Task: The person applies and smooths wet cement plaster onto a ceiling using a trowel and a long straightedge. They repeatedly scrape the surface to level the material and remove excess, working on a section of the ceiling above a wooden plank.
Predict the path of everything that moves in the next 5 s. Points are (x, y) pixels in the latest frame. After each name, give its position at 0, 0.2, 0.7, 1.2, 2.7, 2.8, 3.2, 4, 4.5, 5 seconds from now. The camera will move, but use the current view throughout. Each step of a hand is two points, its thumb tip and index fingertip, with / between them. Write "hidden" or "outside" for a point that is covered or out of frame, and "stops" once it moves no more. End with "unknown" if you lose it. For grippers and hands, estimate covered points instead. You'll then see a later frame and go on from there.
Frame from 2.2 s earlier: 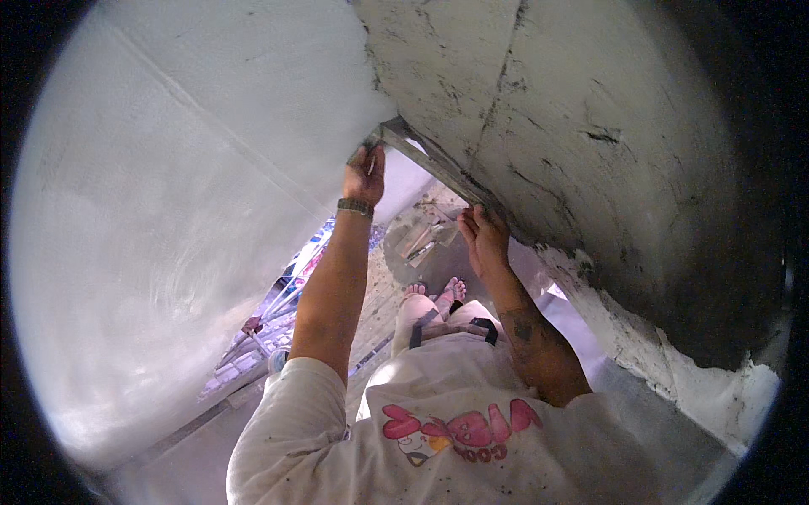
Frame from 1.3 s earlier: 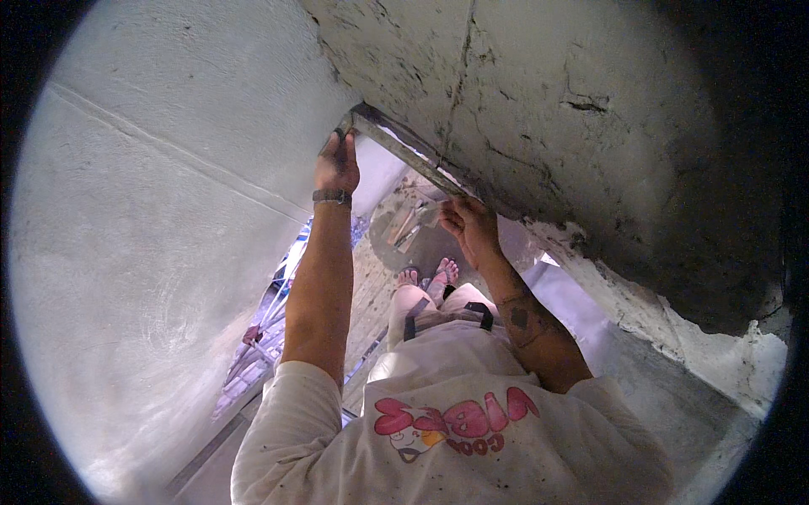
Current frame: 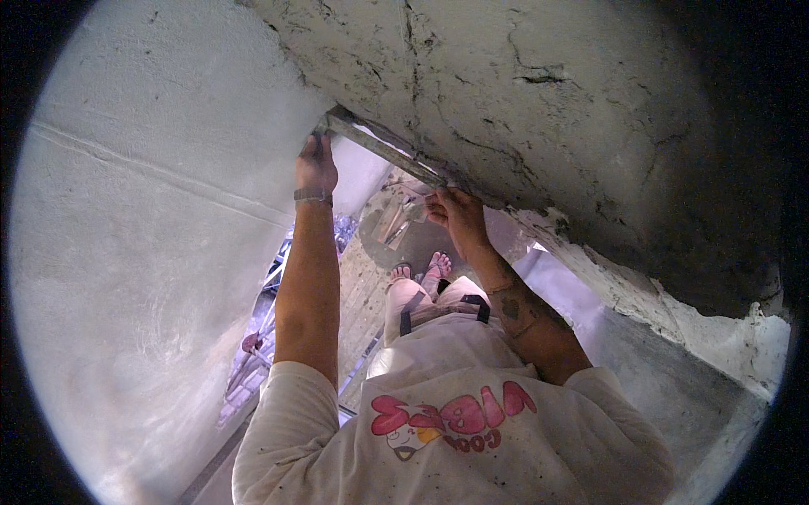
right hand: (443, 189)/(433, 195) (440, 188)/(432, 195) (442, 189)/(433, 197) (441, 188)/(432, 195) (441, 189)/(434, 194) (441, 189)/(434, 194) (441, 195)/(434, 204) (507, 289)/(507, 290) stops

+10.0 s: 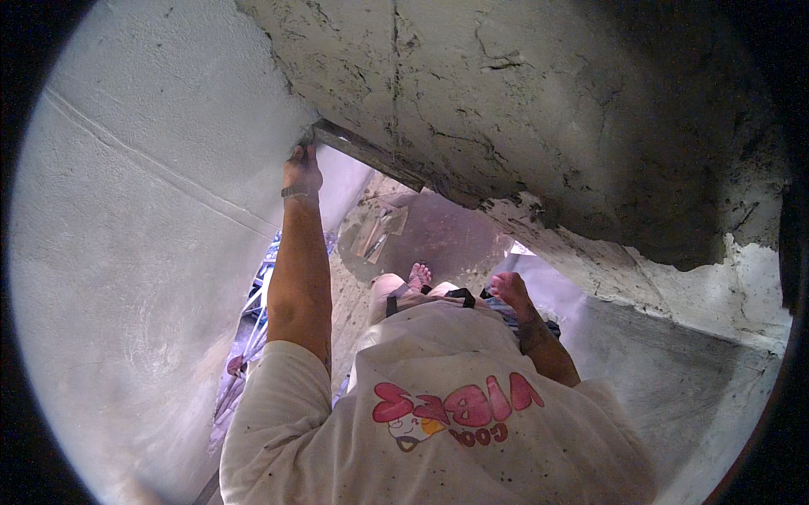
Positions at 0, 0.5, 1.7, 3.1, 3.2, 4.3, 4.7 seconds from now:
left hand: (305, 146)/(308, 144) (319, 143)/(313, 143) (319, 147)/(320, 145) (318, 162)/(319, 144) stops
right hand: (491, 283)/(493, 287) (426, 196)/(417, 202) (420, 191)/(415, 198) (420, 196)/(417, 205) (422, 196)/(417, 204) (436, 260)/(437, 260) (438, 261)/(443, 260)

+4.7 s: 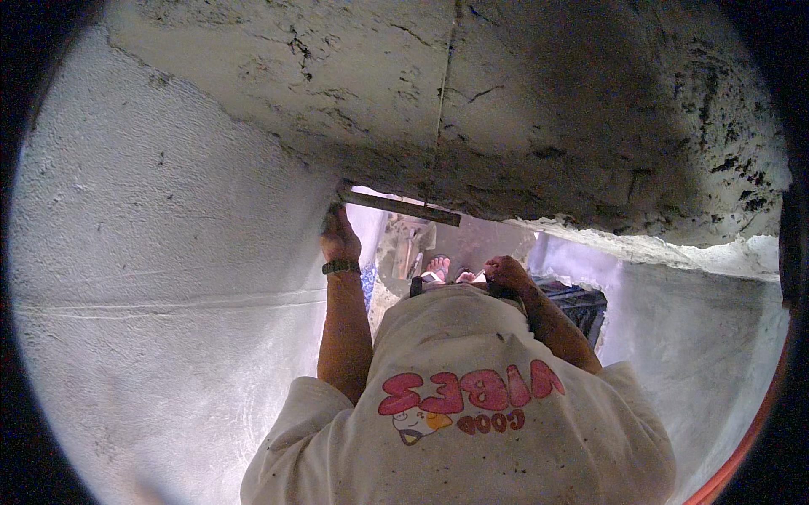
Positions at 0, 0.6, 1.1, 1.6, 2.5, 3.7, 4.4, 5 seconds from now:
right hand: (485, 276)/(487, 272) (487, 274)/(489, 268) (488, 277)/(490, 271) (454, 241)/(453, 225) (433, 218)/(436, 203) (451, 250)/(456, 228) (502, 262)/(504, 259) (501, 256)/(501, 245)

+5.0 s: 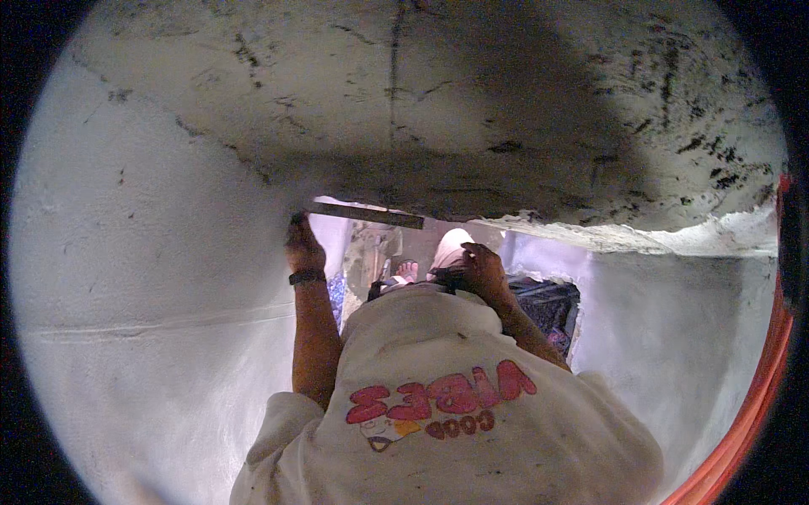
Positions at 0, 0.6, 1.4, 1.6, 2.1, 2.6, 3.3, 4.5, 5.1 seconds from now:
L-shaped metal square: (353, 212) (354, 213) (338, 210) stops
right hand: (468, 256)/(467, 245) (462, 242)/(468, 224) (543, 282)/(546, 281) (587, 275)/(586, 272) (593, 250)/(589, 247) (590, 243)/(587, 247) (597, 248)/(594, 250) (594, 255)/(599, 250) (595, 258)/(601, 251)

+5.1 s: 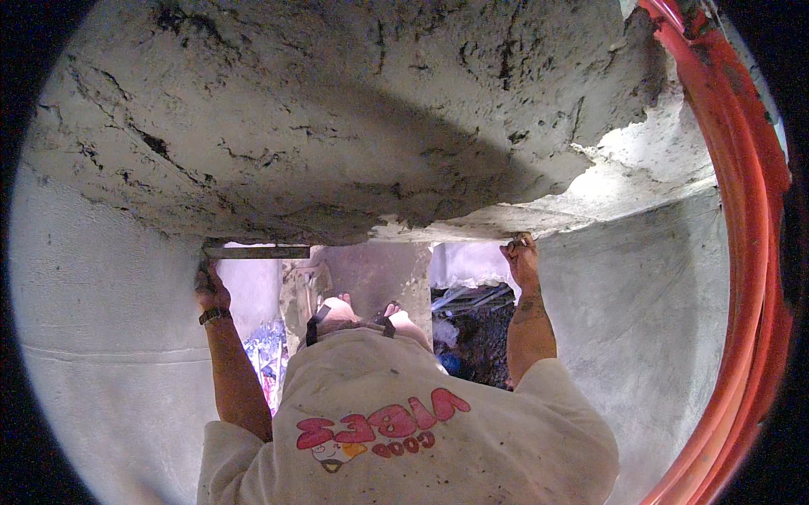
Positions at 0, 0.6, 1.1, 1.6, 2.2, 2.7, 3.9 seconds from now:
right hand: (512, 249)/(518, 241) (518, 237)/(516, 244) (506, 234)/(503, 240) (519, 239)/(514, 244) stops

